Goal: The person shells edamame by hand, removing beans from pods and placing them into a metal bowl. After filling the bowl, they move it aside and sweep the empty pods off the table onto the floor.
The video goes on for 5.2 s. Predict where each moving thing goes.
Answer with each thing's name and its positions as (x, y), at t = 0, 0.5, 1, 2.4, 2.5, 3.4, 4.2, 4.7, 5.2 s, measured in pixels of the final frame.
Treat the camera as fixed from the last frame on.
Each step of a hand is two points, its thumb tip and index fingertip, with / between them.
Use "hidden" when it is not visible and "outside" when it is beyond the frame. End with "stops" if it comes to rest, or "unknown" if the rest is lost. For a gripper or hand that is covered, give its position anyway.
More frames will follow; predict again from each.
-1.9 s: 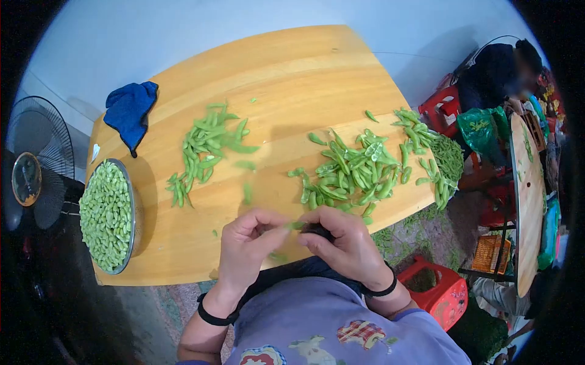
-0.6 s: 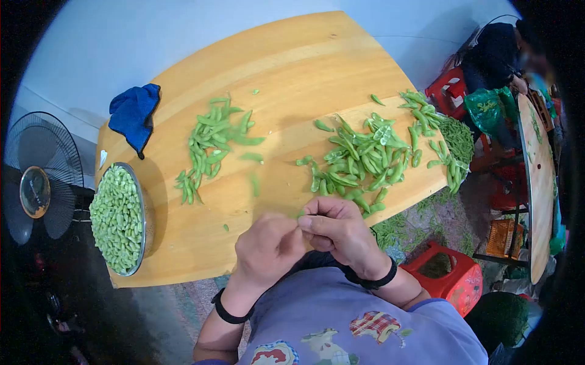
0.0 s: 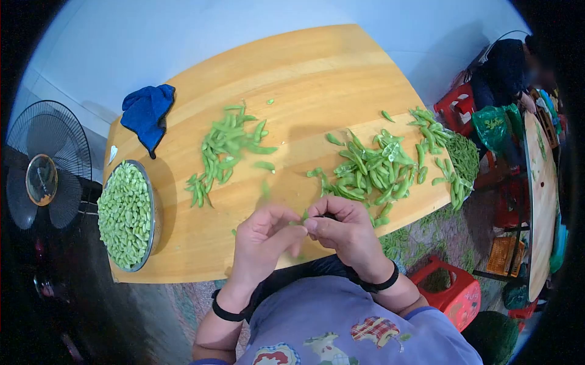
small black shelling tool: (326, 217) (321, 223) (311, 231) (339, 197) (334, 201) (335, 233) (341, 239) (348, 245) (343, 245)
green edamame pod: (301, 220) (294, 230) (289, 242) hidden hidden hidden hidden hidden hidden
green edamame pod: (264, 165) (264, 165) (264, 165) (264, 165) (266, 166) (312, 226) (319, 234) (321, 234) (322, 238)
left hand: (298, 231)/(292, 218) (294, 234)/(287, 227) (280, 248)/(276, 243) (250, 184)/(249, 175) (259, 170)/(257, 162) (299, 232)/(299, 232) (302, 240)/(298, 241) (304, 240)/(297, 242) (306, 245)/(302, 246)
right hand: (309, 221)/(309, 221) (301, 231)/(305, 227) (292, 238)/(294, 239) (321, 197)/(324, 178) (322, 199)/(326, 183) (321, 243)/(321, 231) (324, 248)/(324, 233) (330, 257)/(328, 238) (327, 255)/(328, 238)

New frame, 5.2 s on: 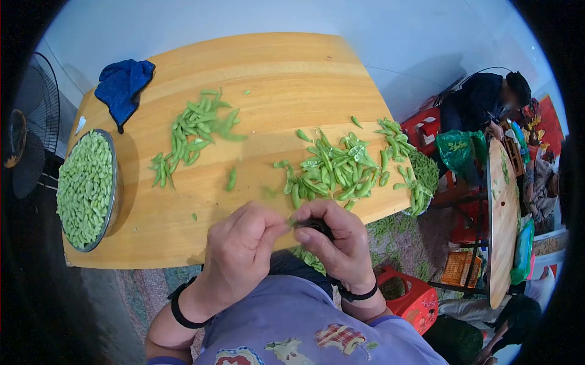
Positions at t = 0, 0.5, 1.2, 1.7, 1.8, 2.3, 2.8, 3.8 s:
small black shelling tool: (314, 226) (310, 218) (309, 210) (311, 204) (307, 208) (309, 201) (292, 206) hidden
green edamame pod: (290, 223) (280, 222) (284, 210) (285, 209) (277, 212) (283, 203) (255, 207) (268, 198)
left hand: (277, 224)/(273, 224) (280, 227)/(276, 221) (282, 217)/(282, 207) (278, 208)/(287, 210) (284, 211)/(287, 210) (273, 206)/(274, 202) (245, 212)/(244, 205) (230, 210)/(227, 202)
right hand: (297, 236)/(299, 218) (293, 223)/(292, 215) (295, 210)/(293, 209) (297, 202)/(296, 201) (293, 206)/(292, 205) (297, 203)/(297, 199) (275, 212)/(273, 201) (282, 206)/(279, 203)

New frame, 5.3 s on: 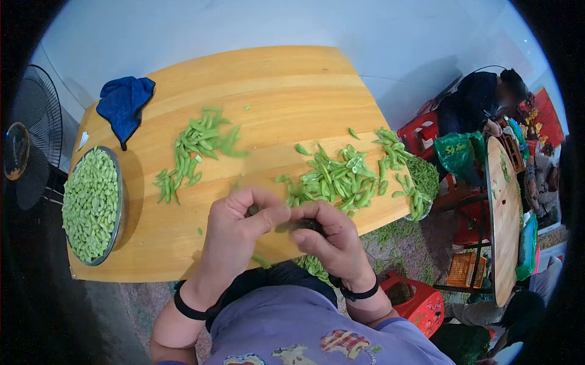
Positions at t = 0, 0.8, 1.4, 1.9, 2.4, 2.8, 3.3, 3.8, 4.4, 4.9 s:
small black shelling tool: (306, 225) (321, 231) (311, 221) (297, 222) (309, 220) (315, 222) (314, 227) (321, 209) (326, 219) (337, 217)
green edamame pod: (285, 226) (299, 224) (286, 218) (273, 216) (279, 215) (289, 231) (294, 239) (295, 214) hidden hidden
left hand: (283, 210)/(280, 209) (298, 220)/(293, 221) (275, 222)/(276, 214) (265, 220)/(260, 210) (272, 222)/(270, 212) (272, 232)/(272, 226) (281, 243)/(288, 236) (243, 209)/(245, 203) (224, 125)/(216, 131) (281, 183)/(290, 184)
right hand: (292, 236)/(292, 218) (302, 235)/(301, 229) (292, 224)/(295, 220) (286, 227)/(282, 218) (297, 229)/(291, 215) (301, 236)/(296, 220) (299, 235)/(296, 233) (304, 215)/(300, 206) (319, 225)/(314, 221) (326, 223)/(321, 213)

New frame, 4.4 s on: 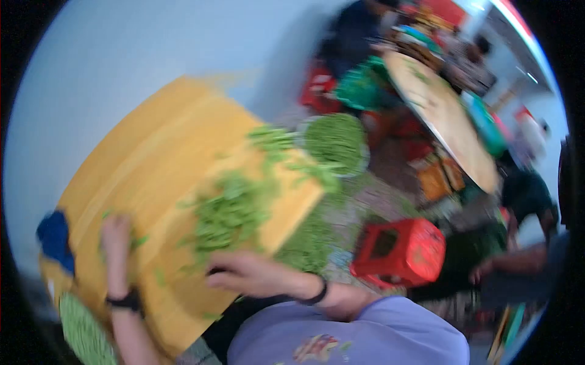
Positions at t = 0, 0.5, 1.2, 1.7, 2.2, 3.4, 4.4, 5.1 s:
small black shelling tool: (218, 271) (225, 264) (201, 297) (209, 308) (207, 292) (198, 278) hidden (210, 222)
green edamame pod: hidden (180, 265) (183, 304) (197, 327) (183, 294) (187, 293) (196, 291) hidden
left hand: (124, 219)/(123, 226) (166, 261)/(174, 257) (170, 295)/(170, 295) (184, 319)/(182, 318) (189, 299)/(188, 298) (189, 297)/(181, 290) (199, 306)/(188, 304) (122, 227)/(119, 229)
right hand: (209, 283)/(211, 276) (216, 277)/(210, 268) (197, 312)/(191, 299) (207, 324)/(203, 322) (197, 303)/(198, 297) (190, 293)/(193, 286) (194, 271)/(197, 274) (199, 225)/(196, 201)

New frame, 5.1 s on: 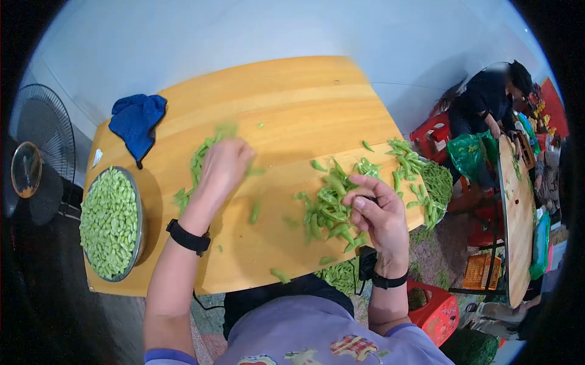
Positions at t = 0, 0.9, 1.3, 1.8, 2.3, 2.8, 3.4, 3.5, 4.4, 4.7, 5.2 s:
small black shelling tool: (366, 200) (341, 220) (334, 240) (337, 254) (333, 253) (312, 254) (326, 245) (328, 241) (311, 256) (304, 261) (307, 255)
green edamame pod: hidden (313, 218) (311, 226) (313, 251) (311, 252) (305, 236) (307, 242) (304, 235) (288, 250) (281, 256) (297, 271)
left hand: (249, 152)/(242, 152) (298, 206)/(296, 196) (311, 229)/(308, 215) (311, 249)/(307, 230) (310, 252)/(305, 244) (301, 234)/(306, 231) (303, 241)/(305, 235) (302, 238)/(302, 231) (273, 237)/(283, 233) (272, 255)/(270, 251) (284, 255)/(283, 254)
right hand: (358, 197)/(357, 175) (330, 227)/(329, 211) (318, 248)/(319, 234) (322, 264)/(319, 257) (319, 258)/(318, 259) (307, 253)/(310, 246) (313, 243)/(313, 238) (316, 241)/(318, 239) (306, 249)/(310, 250) (292, 267)/(292, 253) (304, 259)/(297, 261)

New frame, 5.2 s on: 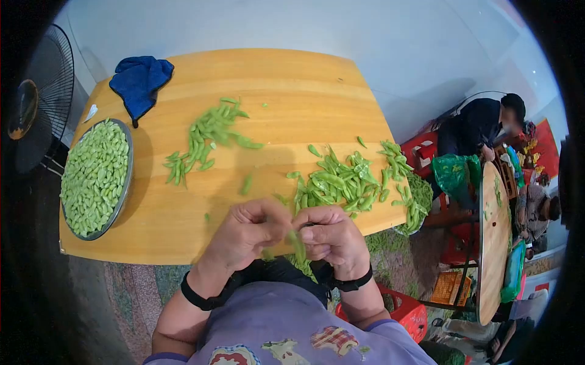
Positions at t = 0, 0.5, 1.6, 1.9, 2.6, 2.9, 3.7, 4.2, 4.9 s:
small black shelling tool: (309, 226) (312, 217) (329, 188) (329, 204) (339, 208) (336, 213) (327, 210) (323, 208) (316, 204)
green edamame pod: (296, 243) (290, 219) hidden hidden hidden hidden hidden hidden hidden
green edamame pod: hidden hidden (284, 163) (310, 196) (318, 201) (311, 207) (305, 207) (309, 206) (287, 210)
left hand: (283, 225)/(284, 223) (285, 216)/(285, 214) (275, 168)/(276, 176) (301, 202)/(298, 204) (309, 210)/(308, 215) (312, 216)/(303, 211) (298, 208)/(301, 195) (299, 214)/(303, 199) (296, 218)/(292, 198)
right hand: (306, 231)/(298, 232) (295, 221)/(293, 217) (319, 193)/(316, 185) (316, 209)/(315, 196) (324, 212)/(323, 204) (317, 212)/(322, 210) (313, 209)/(312, 211) (317, 200)/(312, 206) (304, 201)/(300, 209)

